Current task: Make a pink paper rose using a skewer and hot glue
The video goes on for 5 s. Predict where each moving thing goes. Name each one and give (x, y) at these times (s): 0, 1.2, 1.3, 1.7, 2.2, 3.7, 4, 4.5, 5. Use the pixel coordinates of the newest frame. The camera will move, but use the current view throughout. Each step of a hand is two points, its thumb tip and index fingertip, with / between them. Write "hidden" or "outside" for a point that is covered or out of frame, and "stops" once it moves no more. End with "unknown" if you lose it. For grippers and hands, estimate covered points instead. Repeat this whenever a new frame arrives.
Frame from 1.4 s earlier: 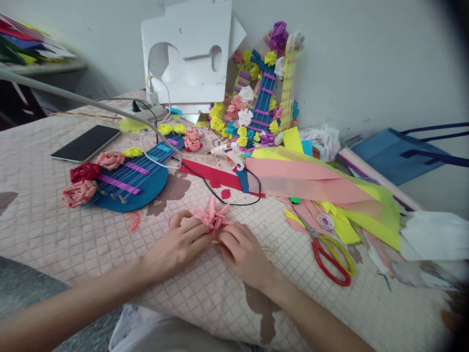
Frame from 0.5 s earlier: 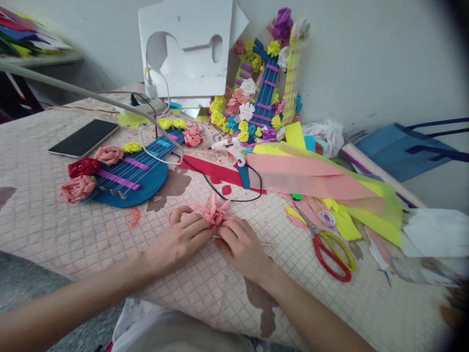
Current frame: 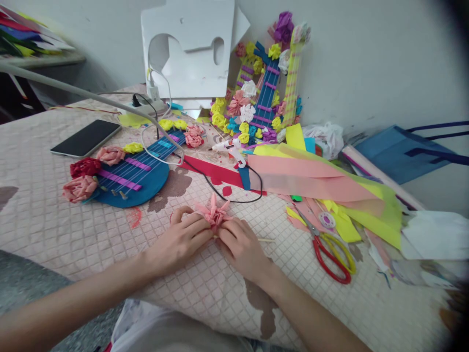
wooden skewer: (263, 240) (260, 235) (260, 233) (259, 232) (258, 230) (262, 236) (262, 237) (262, 235) (257, 231)
right hand: (219, 240)/(214, 238) (220, 237)/(214, 236) (220, 237)/(216, 236) (219, 239)/(213, 238) (219, 239)/(215, 236) (225, 238)/(216, 239) (224, 237)/(216, 238) (218, 244)/(221, 248) (218, 249)/(217, 255)

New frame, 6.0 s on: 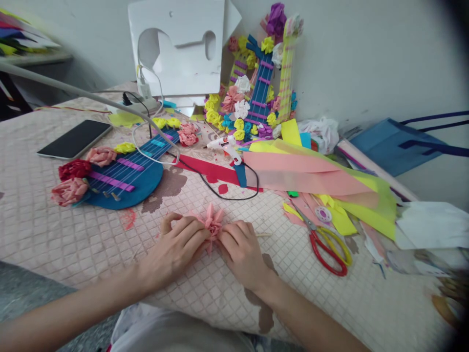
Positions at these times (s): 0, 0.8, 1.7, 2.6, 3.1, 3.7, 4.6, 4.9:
wooden skewer: (260, 235) (260, 236) (257, 229) (261, 232) (263, 244) (289, 217) (268, 194) (262, 188)
white hot glue gun with blue handle: (229, 149) (229, 149) (229, 149) (229, 149) (229, 149) (229, 149) (226, 145) (241, 137)
left hand: (207, 241)/(211, 241) (204, 239)/(209, 240) (209, 239)/(208, 242) (208, 236)/(212, 240) (206, 234)/(211, 237) (205, 234)/(208, 238) (198, 234)/(199, 241) (196, 235)/(200, 242)
right hand: (220, 239)/(217, 244) (217, 240)/(217, 241) (212, 249)/(219, 253) (220, 238)/(219, 240) (222, 241)/(220, 237) (285, 229)/(282, 230) (224, 158)/(227, 153) (240, 152)/(242, 158)

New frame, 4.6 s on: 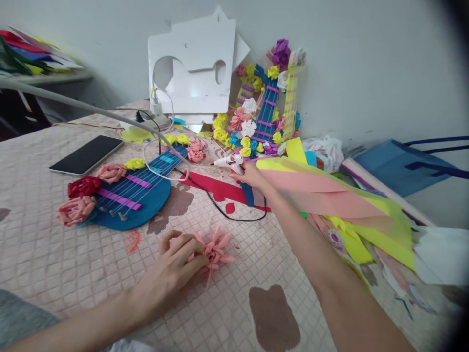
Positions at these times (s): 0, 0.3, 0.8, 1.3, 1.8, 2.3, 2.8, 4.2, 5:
white hot glue gun with blue handle: (235, 164) (253, 160) (264, 242) (255, 258) (253, 258) (252, 257) (259, 257) (242, 166) (242, 168)
left hand: (206, 262)/(207, 269) (204, 263)/(208, 270) (202, 265)/(210, 269) (203, 265)/(211, 269) (204, 266)/(210, 270) (203, 265)/(211, 270) (210, 263)/(212, 267) (209, 258)/(210, 262) (209, 259)/(211, 260)
right hand: (231, 176)/(234, 171) (249, 172)/(250, 177) (269, 258)/(270, 254) (263, 270)/(260, 267) (259, 269)/(260, 267) (256, 267)/(265, 266) (263, 268)/(260, 263) (241, 176)/(244, 169) (224, 260)/(222, 232)

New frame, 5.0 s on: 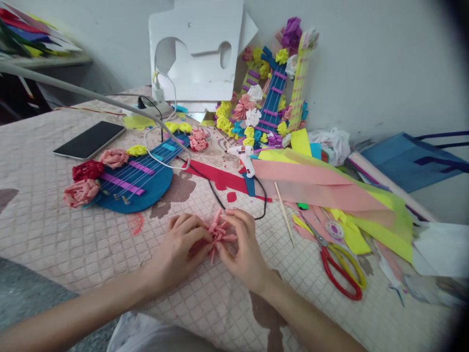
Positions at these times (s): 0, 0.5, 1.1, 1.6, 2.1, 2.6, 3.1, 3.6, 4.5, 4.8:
pink paper rose in progress: (218, 233) (216, 233) (216, 231) (216, 232) (215, 234) (223, 233) (226, 236) (226, 236) (228, 237) (227, 240)
left hand: (210, 243)/(211, 244) (206, 237)/(209, 233) (206, 236)/(208, 227) (201, 236)/(205, 228) (199, 240)/(201, 231) (205, 239)/(209, 239) (229, 199)/(227, 202) (232, 194)/(231, 197) (223, 213)/(223, 212) (225, 214)/(222, 216)
right hand: (224, 244)/(223, 217) (222, 243)/(220, 218) (224, 243)/(220, 219) (221, 244)/(219, 219) (240, 232)/(239, 212) (258, 216)/(254, 212) (258, 215)/(255, 219) (257, 212)/(254, 219) (246, 224)/(244, 230) (244, 229)/(242, 232)

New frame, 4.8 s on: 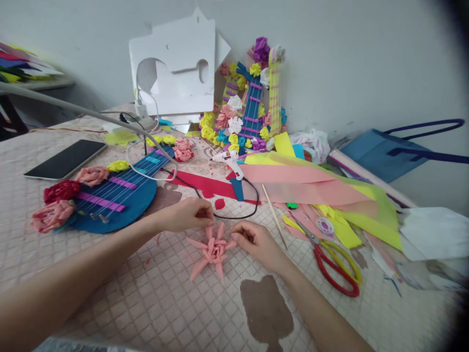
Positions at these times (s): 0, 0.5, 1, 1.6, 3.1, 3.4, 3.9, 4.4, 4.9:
pink paper rose in progress: (215, 250) (216, 251) (225, 243) (235, 238) (236, 239) (230, 230) (228, 231) (233, 234) (229, 241)
left hand: (213, 222)/(210, 225) (215, 224)/(212, 225) (213, 223)/(213, 224) (220, 223)/(220, 225) (224, 236)/(220, 233) (225, 228)/(223, 229) (227, 222)/(224, 222) (227, 214)/(220, 221) (220, 231)/(218, 230)
right hand: (233, 236)/(232, 239) (233, 242)/(234, 246) (239, 230)/(241, 234) (244, 222)/(245, 228) (247, 221)/(246, 223) (232, 252)/(229, 249) (240, 244)/(234, 246) (246, 236)/(242, 238) (244, 243)/(238, 242)

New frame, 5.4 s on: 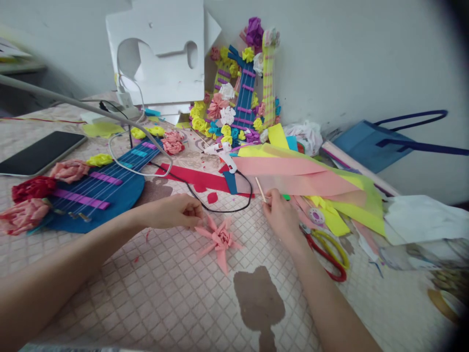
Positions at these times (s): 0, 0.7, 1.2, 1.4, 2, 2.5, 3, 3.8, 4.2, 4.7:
pink paper rose in progress: (221, 239) (222, 238) (224, 237) (223, 236) (226, 230) (232, 229) (237, 227) (238, 232) (222, 227) (222, 231)
wooden skewer: (262, 192) (235, 202) (231, 203) (230, 202) (233, 199) (238, 197) (250, 198) (257, 202) (243, 217) (226, 243)
left hand: (204, 225)/(197, 226) (212, 213)/(210, 213) (214, 213)/(212, 212) (216, 214)/(213, 213) (216, 212)/(214, 212) (210, 219)/(212, 214) (217, 244)/(211, 241) (220, 229)/(220, 235) (216, 205)/(219, 212) (206, 229)/(208, 227)
right hand: (267, 204)/(266, 198) (236, 217)/(240, 221) (230, 217)/(238, 224) (232, 216)/(235, 222) (233, 213)/(237, 218) (238, 214)/(235, 206) (245, 213)/(241, 205) (254, 217)/(246, 212) (243, 236)/(240, 237) (241, 253)/(234, 252)

